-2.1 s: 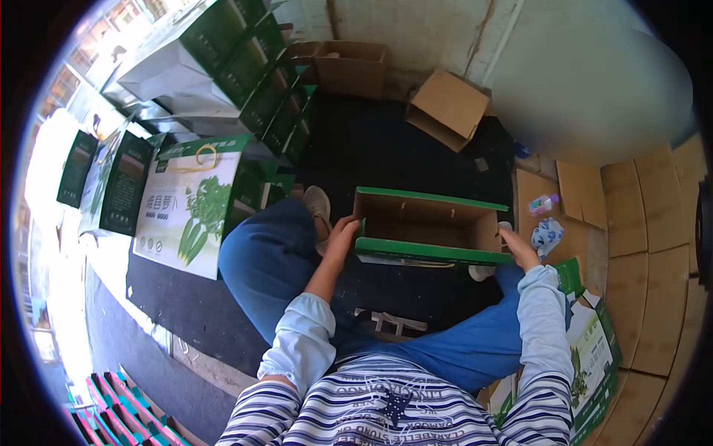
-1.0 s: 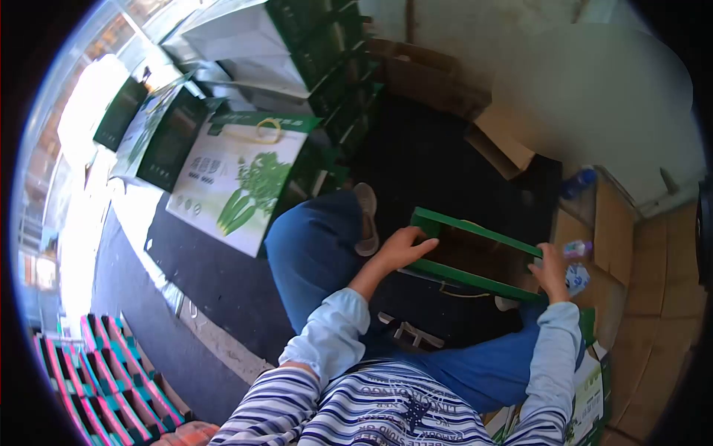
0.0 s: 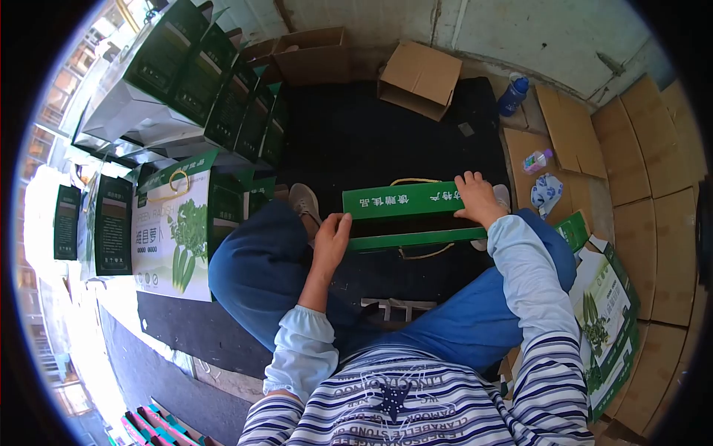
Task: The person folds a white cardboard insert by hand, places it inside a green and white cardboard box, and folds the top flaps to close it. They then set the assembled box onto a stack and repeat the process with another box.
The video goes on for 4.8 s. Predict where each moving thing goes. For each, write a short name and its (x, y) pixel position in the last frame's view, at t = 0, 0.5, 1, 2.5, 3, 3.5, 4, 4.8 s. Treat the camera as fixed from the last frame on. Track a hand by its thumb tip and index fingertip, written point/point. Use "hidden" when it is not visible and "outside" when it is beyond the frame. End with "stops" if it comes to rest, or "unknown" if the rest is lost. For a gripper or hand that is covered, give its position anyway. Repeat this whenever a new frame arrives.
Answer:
green and white cardboard box: (410, 217) (421, 221) (521, 239) (407, 228) (372, 63) (130, 202) (95, 282) (126, 238)
left hand: (347, 217)/(345, 216) (356, 223)/(344, 206) (361, 234)/(349, 196) (353, 240)/(351, 219) (235, 177)/(134, 115) unknown
right hand: (460, 215)/(461, 181) (459, 215)/(460, 184) (490, 187)/(494, 176) (478, 237)/(482, 223) (533, 149)/(519, 135) (164, 207)/(172, 189) (196, 239)/(206, 212) (313, 293)/(298, 262)

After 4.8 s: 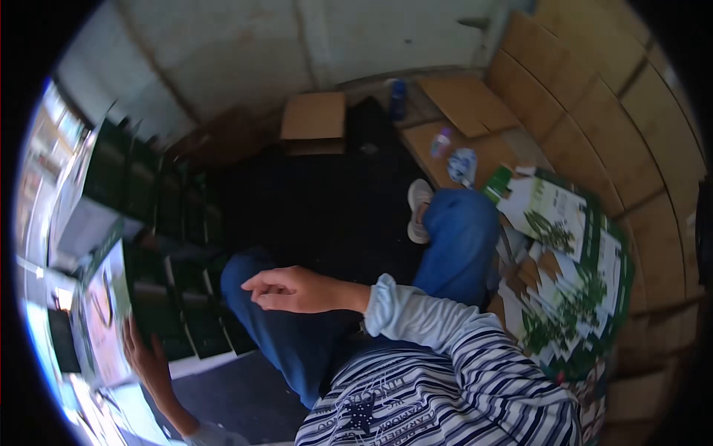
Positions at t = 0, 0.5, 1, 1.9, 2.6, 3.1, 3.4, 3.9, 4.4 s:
green and white cardboard box: (125, 312) (131, 304) (136, 318) (124, 350) (95, 327) stops
green and white cardboard box: (548, 214) (548, 214) (548, 214) (548, 214) (548, 214) (548, 214) (547, 214) (556, 186) (335, 160)
green and white cardboard box: (195, 312) (193, 306) (197, 320) (164, 340) (135, 328) stops
green and white cardboard box: hidden (214, 280) (221, 296) (192, 324) (164, 329) stops
green and white cardboard box: hidden hidden (236, 281) (214, 314) (199, 317) (190, 320) (184, 321) stops
left hand: (147, 337)/(129, 315) (243, 313)/(236, 303) (253, 318)/(248, 306) (216, 328)/(214, 320) (221, 322)/(215, 311) (202, 268)/(214, 253) (259, 258)/(254, 245) (289, 246)/(281, 227) (253, 157)/(272, 159)
right hand: (262, 301)/(247, 286) (377, 249)/(371, 241) (356, 260)/(355, 253) (360, 275)/(357, 269) (352, 281)/(350, 274) (510, 202)/(508, 194) (537, 230)/(529, 238) (564, 201)/(559, 201) (421, 211)/(406, 205)

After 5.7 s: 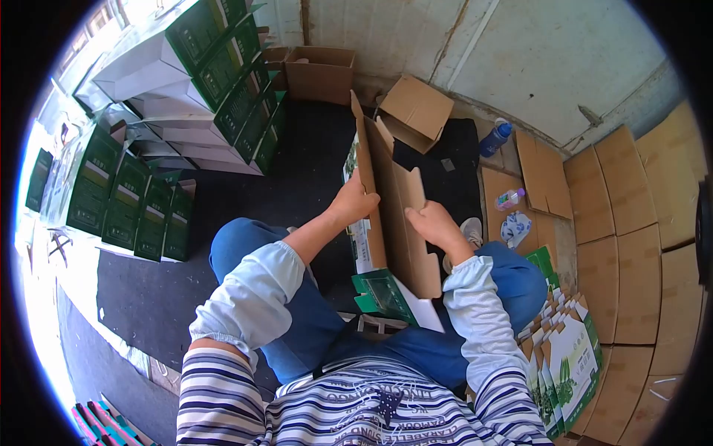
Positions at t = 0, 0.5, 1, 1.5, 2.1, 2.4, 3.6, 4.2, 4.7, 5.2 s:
green and white cardboard box: (392, 223) (394, 208) (402, 208) (401, 205) (398, 214) (391, 210) (419, 217) (420, 222) (417, 208) (408, 188)
left hand: (377, 194)/(371, 167) (370, 215)/(365, 172) (375, 215)/(371, 174) (379, 212)/(384, 172) (385, 228)/(391, 193) (386, 229)/(394, 195) unknown
right hand: (408, 211)/(409, 209) (423, 177)/(424, 172) (436, 152)/(442, 134) (434, 146)/(434, 132) (429, 177)/(430, 175) (404, 240)/(424, 225) (445, 155)/(460, 133) (451, 177)/(452, 173) (477, 205)/(490, 214) (460, 199)/(475, 204)

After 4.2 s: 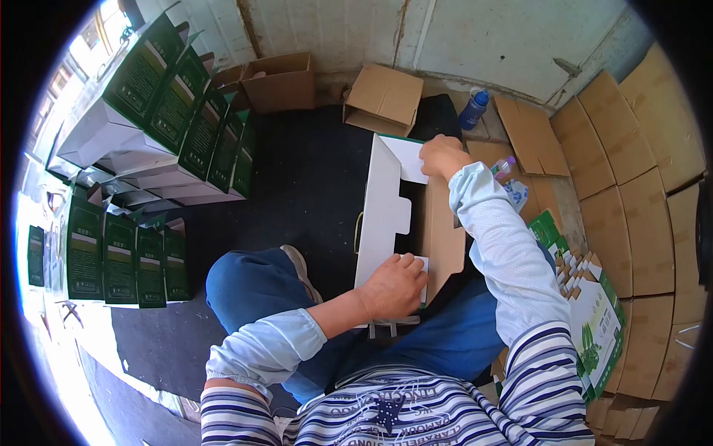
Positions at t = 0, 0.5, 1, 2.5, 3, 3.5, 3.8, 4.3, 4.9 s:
green and white cardboard box: (405, 220) (401, 205) (395, 185) (391, 201) (402, 128) (398, 173) (392, 209) (392, 215) (390, 217)
left hand: (418, 299)/(419, 277) (387, 266)/(382, 262) (363, 205)/(338, 167) (291, 179)/(306, 201) (288, 162)/(306, 156) (291, 188)/(300, 182) (290, 200)/(302, 201) (310, 191)/(302, 187) (337, 209)/(322, 205)
right hand: (430, 164)/(431, 159) (463, 189)/(480, 194) (443, 187)/(462, 187) (473, 153)/(465, 176) (505, 159)/(487, 154) (494, 175)/(478, 173) (480, 166)/(457, 174) (443, 181)/(461, 176) (439, 179)/(447, 177)

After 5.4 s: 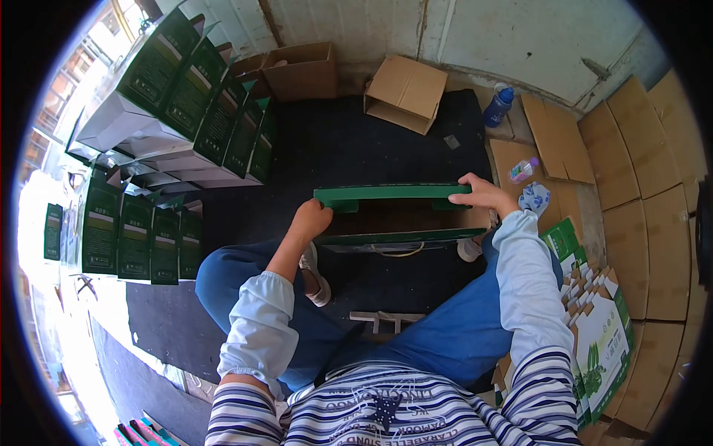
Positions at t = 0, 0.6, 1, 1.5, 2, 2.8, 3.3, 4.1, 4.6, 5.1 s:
green and white cardboard box: (399, 216) (390, 215) (391, 215) (400, 214) (399, 215) (352, 97) (244, 215) (235, 239) (221, 241) (229, 245)
left hand: (326, 210)/(322, 207) (335, 211)/(321, 205) (345, 209)/(341, 212) (342, 219)/(344, 218) (317, 209)/(315, 210) (269, 103)/(226, 68) (186, 209)/(165, 201) (284, 257)/(259, 246) (260, 261)/(239, 249) (256, 273)/(237, 255)
right hand: (451, 199)/(462, 183) (450, 211)/(449, 185) (442, 194)/(450, 177) (453, 224)/(463, 178) (472, 223)/(472, 194) (457, 148)/(455, 141) (304, 222)/(306, 222) (379, 260)/(378, 256) (393, 263)/(391, 259) (431, 271)/(431, 255)

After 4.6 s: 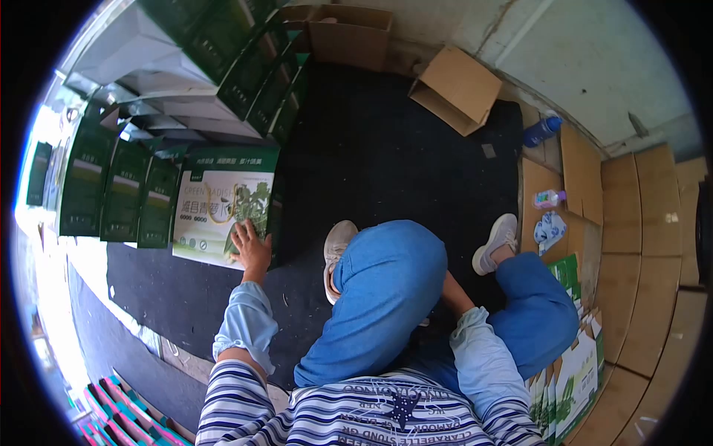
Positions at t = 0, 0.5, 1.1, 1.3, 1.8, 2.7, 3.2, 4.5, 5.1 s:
green and white cardboard box: (577, 374) (577, 374) (577, 374) (575, 382) (586, 380) (480, 220) (454, 225) (471, 240) (474, 243)
left hand: (269, 238)/(247, 220) (260, 248)/(242, 225) (441, 267)/(443, 226) (434, 259)/(436, 222) (403, 250)/(397, 214) (417, 127)/(423, 123) (443, 178)/(445, 164) (458, 250)/(474, 205) (469, 253)/(484, 213)
right hand: (422, 271)/(418, 264) (468, 293)/(469, 275) (552, 382)/(551, 379) (555, 388)/(550, 386) (582, 386)/(578, 382) (503, 307)/(489, 293) (521, 306)/(516, 286) (517, 199)/(520, 182) (504, 226)/(508, 222)

